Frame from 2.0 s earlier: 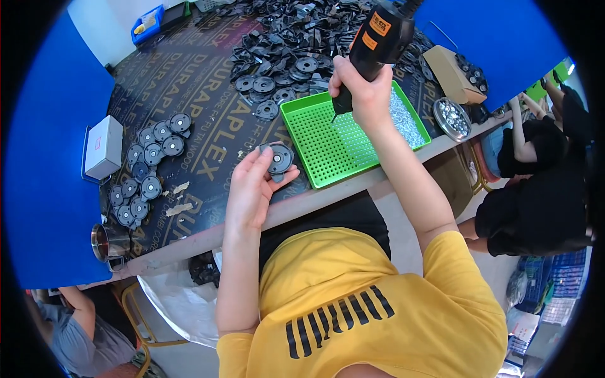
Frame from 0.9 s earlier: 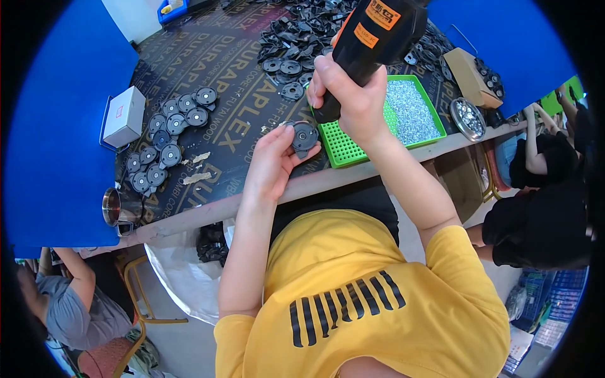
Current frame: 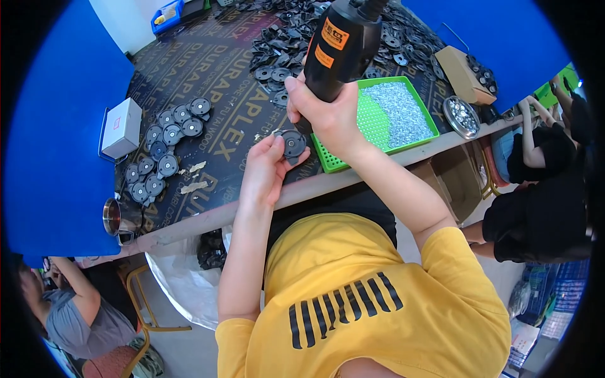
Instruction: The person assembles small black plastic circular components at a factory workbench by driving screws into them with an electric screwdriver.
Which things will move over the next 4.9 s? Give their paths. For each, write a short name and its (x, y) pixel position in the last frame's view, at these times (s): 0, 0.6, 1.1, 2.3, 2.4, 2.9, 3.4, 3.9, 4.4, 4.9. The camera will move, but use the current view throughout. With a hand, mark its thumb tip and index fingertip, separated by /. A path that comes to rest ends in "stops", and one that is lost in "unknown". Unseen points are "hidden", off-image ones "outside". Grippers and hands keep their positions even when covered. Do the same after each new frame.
black and orange electric screwdriver: (333, 57) (386, 53) (386, 52) (330, 72) (328, 73) (330, 79) (401, 98) (459, 155) (448, 136) (448, 126)
black plastic disc component: (291, 145) (292, 141) (292, 142) (291, 146) (291, 147) (292, 150) (291, 164) hidden hidden hidden
black plastic disc component: (199, 107) (199, 107) (199, 107) (199, 107) (199, 107) (199, 107) (199, 107) (199, 107) (201, 108) (243, 101)
left hand: (280, 134)/(296, 133) (274, 132)/(290, 134) (275, 134)/(290, 133) (279, 133)/(297, 133) (280, 133)/(298, 134) (280, 135)/(298, 136) (277, 163)/(289, 153) (201, 262)/(197, 254) (194, 106)/(178, 110) (240, 102)/(228, 96)
right hand: (287, 87)/(305, 60) (354, 56)/(366, 52) (355, 56)/(367, 51) (278, 104)/(286, 104) (277, 105)/(286, 105) (278, 110)/(288, 111) (340, 131)/(355, 78) (446, 173)/(437, 133) (415, 155)/(423, 122) (453, 145)/(425, 107)

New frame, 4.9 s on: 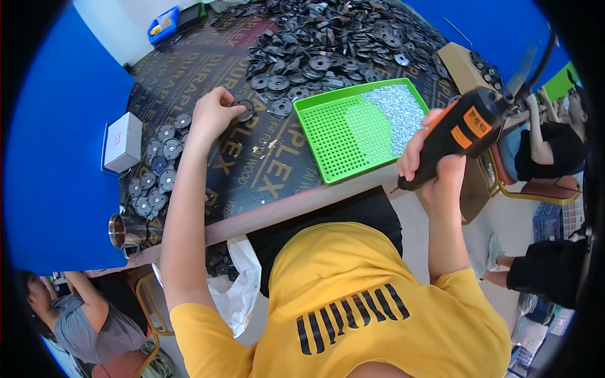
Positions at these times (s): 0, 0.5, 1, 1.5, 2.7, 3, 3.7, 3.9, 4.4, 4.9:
black and orange electric screwdriver: (454, 137) (385, 38) (382, 47) (378, 46) (306, 66) (284, 76) (370, 51) (380, 45) (383, 48) (377, 53)
black plastic disc component: (243, 111) (293, 153) (297, 157) (298, 157) (301, 158) (300, 160) (301, 158) stops
left hand: (239, 111)/(228, 105) (292, 153)/(296, 148) (297, 156)/(300, 150) (297, 156)/(302, 146) (304, 156)/(307, 150) (305, 158)/(308, 150) (304, 158)/(306, 152) (300, 155)/(303, 149) (295, 151)/(302, 148) (280, 144)/(300, 144)
right hand: (458, 160)/(429, 116) (381, 30)/(363, 38) (374, 37)/(361, 45) (371, 37)/(357, 43) (294, 67)/(273, 71) (253, 103)/(258, 101) (378, 38)/(339, 40) (371, 37)/(357, 47) (376, 42)/(363, 48) unknown

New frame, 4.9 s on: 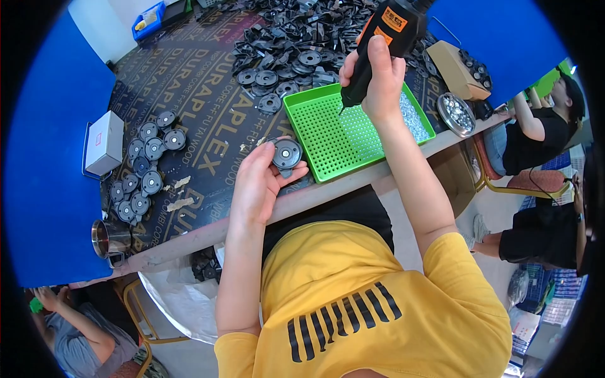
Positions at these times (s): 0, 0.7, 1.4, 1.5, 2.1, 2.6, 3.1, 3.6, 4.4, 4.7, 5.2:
black and orange electric screwdriver: (374, 47) (366, 55) (335, 67) (335, 67) (357, 57) (385, 48) (389, 52) (401, 53) (329, 73) (318, 85) (323, 95)

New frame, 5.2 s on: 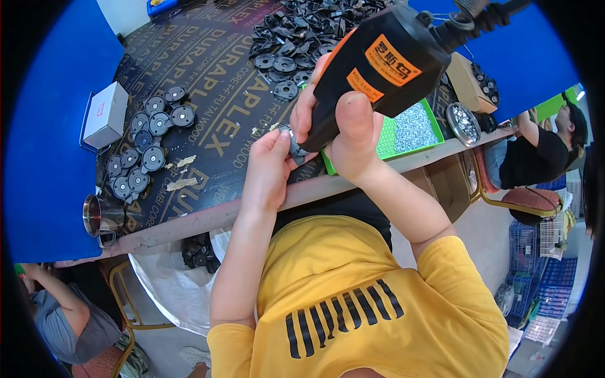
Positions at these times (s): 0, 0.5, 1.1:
black and orange electric screwdriver: (364, 83) (463, 185) (464, 151)
black plastic disc component: (294, 143) (311, 171) hidden
left hand: (284, 129)/(304, 126) (297, 159)/(312, 152) (194, 269)/(189, 255)
right hand: (355, 99)/(312, 73) (494, 248)/(452, 138) (422, 179)/(441, 135)

